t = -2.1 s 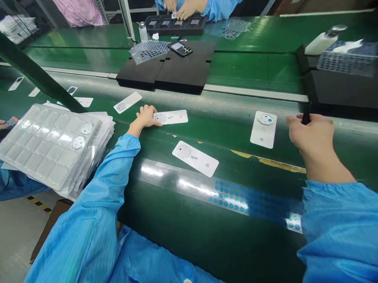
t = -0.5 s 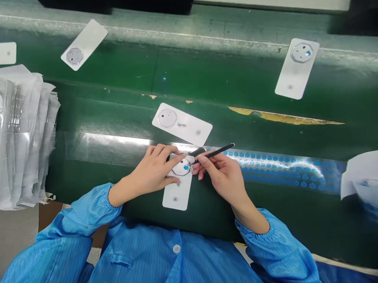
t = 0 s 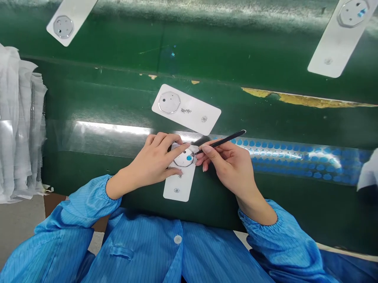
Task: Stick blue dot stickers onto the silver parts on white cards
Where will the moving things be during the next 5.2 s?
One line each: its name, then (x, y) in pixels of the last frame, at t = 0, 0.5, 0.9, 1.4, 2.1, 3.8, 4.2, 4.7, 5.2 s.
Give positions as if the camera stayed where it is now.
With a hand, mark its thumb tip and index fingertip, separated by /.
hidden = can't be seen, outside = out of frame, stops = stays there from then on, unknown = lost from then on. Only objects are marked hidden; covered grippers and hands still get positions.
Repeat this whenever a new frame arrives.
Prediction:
black tweezers: (220, 142) (221, 143) (223, 156) (225, 148) (218, 150) outside outside (257, 109) (256, 121)
white card with silver disc: (180, 173) (179, 172) (180, 172) (190, 171) (194, 170) (321, 16) stops
white card with silver disc: hidden hidden hidden outside outside outside outside (179, 165) (175, 167)
blue dot sticker: (189, 158) (190, 158) (190, 159) (199, 160) (202, 159) hidden outside stops
left hand: (180, 171)/(187, 146) (179, 171)/(186, 145) (176, 167)/(181, 146) (197, 171)/(189, 145) (198, 168)/(190, 144) (156, 123)/(160, 119) (138, 113)/(140, 105) (176, 159)/(182, 126) (176, 161)/(178, 139)
right hand: (202, 145)/(199, 150) (201, 146)/(199, 150) (201, 158)/(198, 157) (210, 158)/(203, 152) (200, 159)/(195, 158) outside outside (235, 108)/(224, 119) (238, 124)/(230, 129)

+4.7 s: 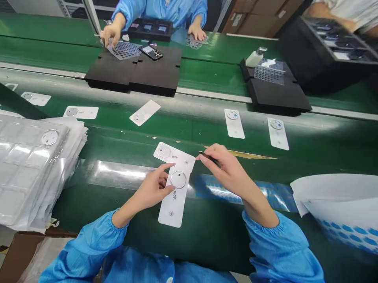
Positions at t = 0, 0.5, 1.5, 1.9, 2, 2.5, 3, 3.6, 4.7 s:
black tweezers: (209, 158) (217, 165) (200, 170) (199, 171) (199, 171) (199, 171) (199, 171) (212, 184) (199, 177)
white card with silver disc: (177, 190) (175, 196) (178, 191) (177, 190) (177, 190) (177, 189) (177, 189) (177, 193) (189, 187)
left hand: (174, 188)/(176, 166) (173, 194)/(174, 176) (175, 189)/(175, 175) (176, 189)/(175, 175) (176, 189)/(175, 175) (177, 190)/(175, 175) (176, 190)/(175, 175) (174, 192)/(173, 176) (190, 192)/(186, 172)
right hand: (199, 157)/(198, 162) (208, 166)/(206, 169) (190, 172)/(190, 176) (189, 172)/(190, 176) (189, 172)/(190, 176) (189, 172)/(190, 175) (189, 173)/(189, 175) (199, 182)/(196, 182) (188, 180)/(187, 184)

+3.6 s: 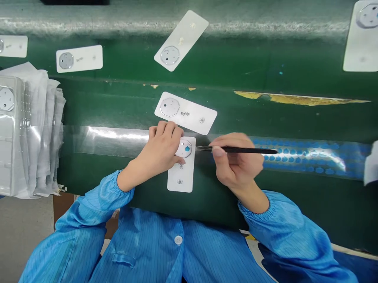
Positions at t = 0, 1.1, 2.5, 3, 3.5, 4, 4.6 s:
black tweezers: (237, 149) (217, 140) outside (265, 4) outside (238, 115) (243, 131)
white card with silver disc: (181, 164) (198, 163) outside (365, 13) stops
white card with silver disc: (181, 40) (181, 40) (181, 40) (181, 40) outside (163, 131) (183, 164)
blue dot sticker: (187, 149) hidden outside outside outside outside outside
left hand: (180, 158)/(179, 139) (200, 160)/(197, 134) (168, 122)/(159, 102) (167, 125)/(165, 116) (168, 125)/(173, 124) (156, 126)/(144, 100) (177, 158)/(182, 138)
right hand: (216, 147)/(211, 148) (199, 146)/(197, 150) (331, 42)/(300, 77) (241, 23)/(254, 21) outside (219, 124)/(211, 122) (229, 133)/(224, 136)

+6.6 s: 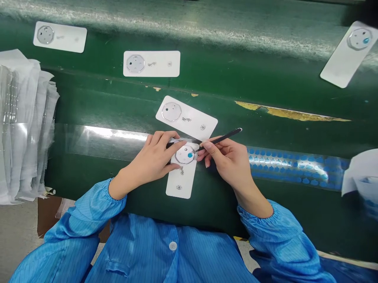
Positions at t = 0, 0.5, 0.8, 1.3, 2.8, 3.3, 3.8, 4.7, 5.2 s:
black tweezers: (219, 140) (217, 141) (242, 148) (225, 147) hidden (210, 103) (225, 124) (242, 146) (242, 148)
white card with silver disc: (182, 169) (182, 171) (183, 172) (205, 173) hidden (162, 70) (244, 72) (372, 76) (372, 76)
white card with silver disc: (152, 64) (152, 64) (152, 64) (152, 64) (152, 64) (152, 64) (193, 70) (181, 170) (178, 174)
blue dot sticker: (190, 155) (190, 156) (189, 157) (206, 150) hidden hidden hidden (321, 32) (321, 32)
left hand: (178, 164)/(184, 145) (179, 167)/(185, 143) (179, 167)/(181, 148) (201, 161)/(191, 138) unknown
right hand: (203, 143)/(200, 145) (202, 144)/(199, 147) (226, 146)/(218, 152) (207, 155)/(199, 152) unknown

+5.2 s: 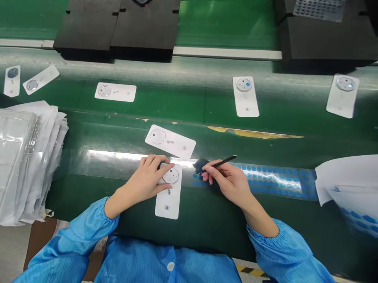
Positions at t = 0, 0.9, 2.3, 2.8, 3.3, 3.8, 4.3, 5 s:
black tweezers: (216, 165) (193, 161) (195, 170) (209, 165) (193, 170) (193, 172) (180, 179) (172, 179)
white card with silver disc: (169, 191) (168, 189) (169, 190) (171, 188) (177, 192) (174, 189) (156, 182) (141, 172)
blue dot sticker: (196, 175) (174, 176) (174, 177) (175, 174) (176, 172) (177, 171) hidden hidden
left hand: (168, 184)/(173, 167) (170, 185)/(174, 166) (167, 183)/(171, 166) (178, 184)/(169, 165) (182, 186)/(172, 167) (181, 181)/(169, 161) (166, 165)/(171, 163) (146, 148)/(145, 141)
right hand: (206, 167)/(203, 170) (181, 164)/(182, 168) (180, 174)/(181, 175) (197, 170)/(193, 166) (177, 175)/(182, 180) (178, 179)/(177, 170) (169, 186)/(167, 181) (160, 181)/(164, 182)

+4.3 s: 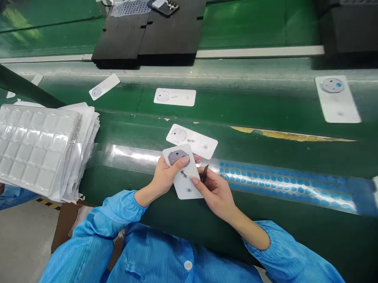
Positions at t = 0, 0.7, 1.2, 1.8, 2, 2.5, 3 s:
black tweezers: (204, 175) (195, 174) (310, 79) (198, 84) (198, 85) (197, 133) (245, 164)
white card with silver disc: (184, 171) (170, 162) (272, 70) (273, 76) stops
white card with silver disc: (175, 97) (175, 97) (175, 97) (182, 96) (182, 97) (164, 149) (185, 189)
left hand: (192, 159)/(195, 158) (172, 142)/(169, 137) (165, 142)/(167, 137) (168, 143)/(171, 144) (168, 143)/(172, 145) (167, 144)/(159, 128) (187, 176)/(192, 161)
right hand: (193, 179)/(190, 175) (183, 175)/(186, 177) (280, 78)/(282, 78) (190, 90)/(194, 85) (190, 92)/(195, 88) (185, 136)/(190, 136) (234, 164)/(226, 167)

